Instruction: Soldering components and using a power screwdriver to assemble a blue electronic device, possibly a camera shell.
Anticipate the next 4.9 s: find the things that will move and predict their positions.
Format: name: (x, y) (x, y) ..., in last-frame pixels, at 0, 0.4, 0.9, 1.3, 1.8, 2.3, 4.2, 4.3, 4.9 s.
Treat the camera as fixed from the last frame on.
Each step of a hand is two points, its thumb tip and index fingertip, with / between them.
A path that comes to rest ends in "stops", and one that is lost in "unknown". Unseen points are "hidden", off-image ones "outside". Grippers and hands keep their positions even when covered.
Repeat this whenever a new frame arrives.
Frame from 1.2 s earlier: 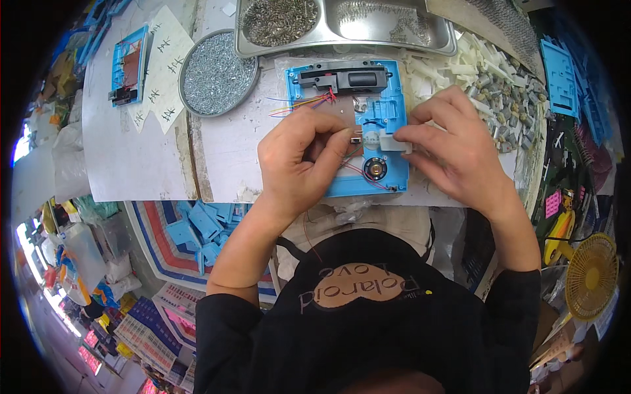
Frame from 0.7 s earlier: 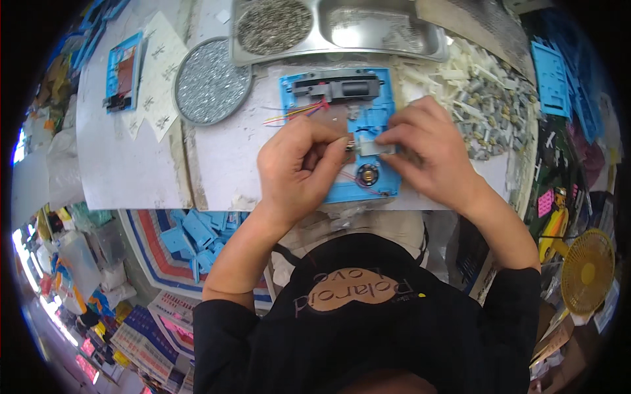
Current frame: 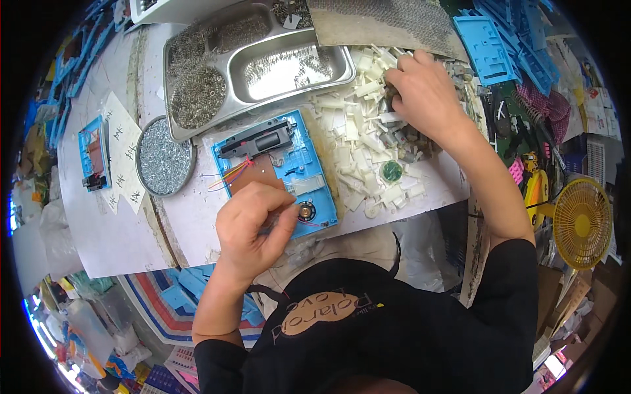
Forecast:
small gray motor: hidden (382, 129) (438, 134) (453, 143) (418, 157) (393, 169) (323, 220) (323, 219) (308, 153)
bunch of colored wires: (233, 172) (233, 172) (233, 172) (233, 172) (233, 172) (233, 172) (233, 172) (233, 172) (251, 176)
left hand: (294, 206)/(290, 199) (371, 145)/(356, 133) (421, 90)/(396, 109) (373, 21)/(365, 16) (386, 10)/(377, 2) (330, 219)/(334, 209) (312, 228)/(305, 221) (311, 228)/(304, 220) (254, 192)/(247, 192)
right hand: (400, 93)/(396, 83) (390, 136)/(388, 116) (437, 151)/(442, 147) (455, 165)/(458, 136) (424, 176)/(417, 144) (406, 175)/(388, 155) (342, 227)/(326, 217) (342, 225)/(325, 215) (320, 159)/(313, 142)

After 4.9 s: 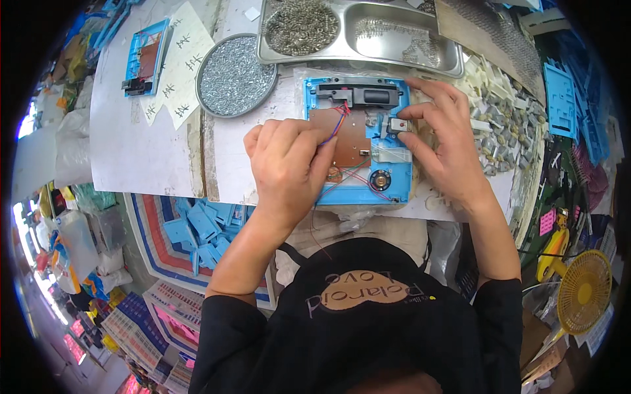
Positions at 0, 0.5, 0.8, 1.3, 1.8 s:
bunch of colored wires: (337, 125) (346, 128) (342, 142) (343, 122) (331, 113)
left hand: (330, 143)/(325, 140) (345, 153)/(341, 148) (339, 150)/(336, 145) (312, 158)/(297, 129) (311, 122)/(303, 104)
right hand: (407, 136)/(408, 117) (383, 135)/(375, 120) (355, 128)/(341, 119) (374, 123)/(369, 114) (390, 120)/(392, 111)

